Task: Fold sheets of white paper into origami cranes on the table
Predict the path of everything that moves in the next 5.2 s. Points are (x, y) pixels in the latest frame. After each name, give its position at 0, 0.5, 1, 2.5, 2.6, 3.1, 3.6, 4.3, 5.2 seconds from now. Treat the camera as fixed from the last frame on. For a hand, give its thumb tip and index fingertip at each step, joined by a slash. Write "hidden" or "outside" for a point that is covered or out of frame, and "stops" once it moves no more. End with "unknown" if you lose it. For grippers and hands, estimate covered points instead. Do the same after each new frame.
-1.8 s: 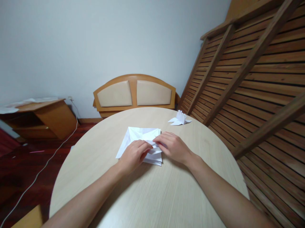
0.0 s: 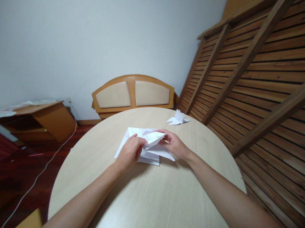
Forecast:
white origami paper sheet: (154, 143) (149, 146) (151, 158) (147, 134) (147, 134) (145, 141) (132, 131) stops
white origami paper crane: (176, 120) (176, 120) (176, 120) (176, 120) (176, 118) (175, 122) (151, 131) (148, 139) (151, 140)
left hand: (141, 145)/(147, 145) (140, 142)/(141, 142) (140, 148)/(143, 145) (140, 150)/(142, 151) (139, 152)/(143, 152) (143, 154)/(140, 141) (157, 148)/(151, 135) (147, 145)/(146, 146) (147, 146)/(146, 147)
right hand: (156, 141)/(152, 133) (154, 142)/(153, 131) (160, 150)/(147, 140) (180, 118)/(176, 115) (183, 119)/(180, 116) (177, 117)/(176, 116) (149, 133)/(152, 124) (154, 129)/(156, 128) (157, 131)/(159, 127)

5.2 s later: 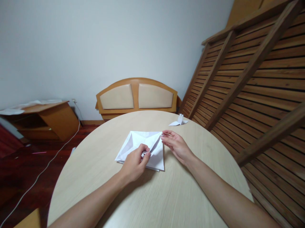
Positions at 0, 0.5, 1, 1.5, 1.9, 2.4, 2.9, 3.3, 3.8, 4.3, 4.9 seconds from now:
white origami paper crane: (154, 146) (153, 144) (153, 143) (150, 140) (150, 137) (148, 138) (146, 141) (148, 144) (146, 140) stops
left hand: (149, 152)/(149, 153) (146, 148)/(148, 151) (149, 150)/(148, 151) (144, 147)/(146, 147) (149, 151)/(147, 147) (147, 150)/(147, 157) (150, 151)/(149, 156) (144, 145)/(144, 153) (145, 146)/(148, 150) (145, 146)/(150, 149) (149, 147)/(151, 148)
right hand: (161, 137)/(163, 133) (158, 139)/(162, 128) (153, 143)/(159, 134) (146, 150)/(146, 147) (152, 143)/(155, 141) (150, 147)/(153, 141) (154, 141)/(154, 143) (156, 142)/(154, 147) (151, 146)/(148, 143) (150, 149)/(146, 145) (151, 148)/(149, 147)

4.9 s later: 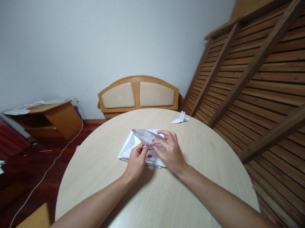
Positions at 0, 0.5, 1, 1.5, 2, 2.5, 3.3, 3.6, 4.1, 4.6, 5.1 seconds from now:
white origami paper crane: (148, 138) (148, 137) (151, 141) (153, 143) (155, 144) (153, 140) (152, 138) (150, 137) (153, 139) (146, 136) (147, 138)
left hand: (151, 144)/(154, 145) (144, 141)/(147, 142) (147, 142)/(148, 144) (143, 139)/(146, 143) (145, 139)/(141, 136) (144, 145)/(149, 146) (144, 146)/(153, 144) (145, 147)/(152, 147) (148, 148)/(152, 147) (145, 140)/(144, 138) (149, 144)/(151, 149)
right hand: (153, 145)/(152, 144) (152, 154)/(151, 153) (158, 142)/(159, 136) (165, 136)/(166, 134) (168, 135)/(164, 132) (163, 145)/(159, 134) (160, 142)/(157, 136) (160, 143)/(158, 139) (165, 135)/(163, 137) (161, 144)/(150, 140) (152, 148)/(151, 142)

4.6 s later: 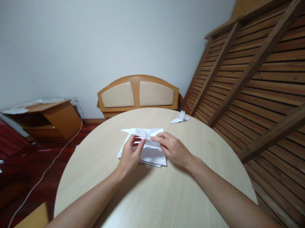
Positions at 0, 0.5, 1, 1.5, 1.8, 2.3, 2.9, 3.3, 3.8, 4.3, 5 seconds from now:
white origami paper crane: (145, 136) (146, 137) (147, 138) (151, 143) (153, 143) (157, 143) (154, 145) (151, 149) (152, 146) (150, 144) (154, 141)
left hand: (145, 139)/(144, 138) (149, 143)/(150, 148) (150, 146)/(152, 146) (147, 144)/(150, 141) (151, 151)/(156, 143) (149, 150)/(154, 149) (149, 152)/(151, 152) (149, 148)/(152, 144) (144, 156)/(155, 149) unknown
right hand: (161, 143)/(149, 139) (152, 147)/(150, 141) (154, 144)/(152, 144) (153, 147)/(150, 135) (158, 144)/(150, 132) (164, 132)/(157, 128) (156, 139)/(152, 136) (158, 146)/(149, 137) (161, 152)/(149, 146) (157, 148)/(153, 149) (160, 138)/(159, 139)

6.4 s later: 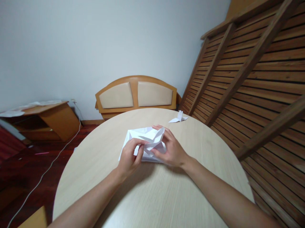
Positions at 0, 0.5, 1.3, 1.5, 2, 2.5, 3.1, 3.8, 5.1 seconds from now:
white origami paper crane: (152, 141) (155, 156) (161, 128) (152, 112) (147, 140) (148, 141) (130, 142) stops
white origami paper crane: (179, 118) (179, 118) (179, 118) (179, 118) (179, 118) (177, 116) (150, 133) (155, 145) (147, 144)
left hand: (142, 146)/(147, 145) (141, 142)/(142, 142) (139, 129)/(137, 128) (125, 113)/(125, 111) (133, 151)/(138, 150) (136, 155)/(143, 145) (157, 147)/(149, 130) (150, 153)/(153, 145) (146, 145)/(148, 150)
right hand: (152, 149)/(151, 132) (163, 154)/(152, 140) (176, 127)/(173, 122) (172, 108)/(172, 106) (169, 128)/(164, 130) (178, 121)/(177, 118) (150, 134)/(152, 126) (161, 131)/(156, 133) (147, 154)/(152, 139)

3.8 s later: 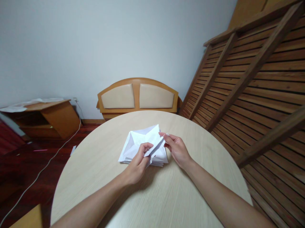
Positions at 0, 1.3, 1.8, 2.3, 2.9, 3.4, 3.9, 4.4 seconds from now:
white origami paper crane: (156, 148) (148, 147) (147, 144) stops
left hand: (151, 156)/(153, 148) (147, 148)/(149, 153) (147, 147)/(148, 154) (147, 147)/(148, 154) (149, 149)/(150, 155) (145, 147)/(147, 152) stops
right hand: (162, 135)/(157, 136) (148, 157)/(153, 141) (152, 152)/(152, 143) (155, 143)/(154, 147) (151, 149)/(153, 139) (151, 150)/(151, 140) (154, 152)/(151, 139) (157, 148)/(152, 143)

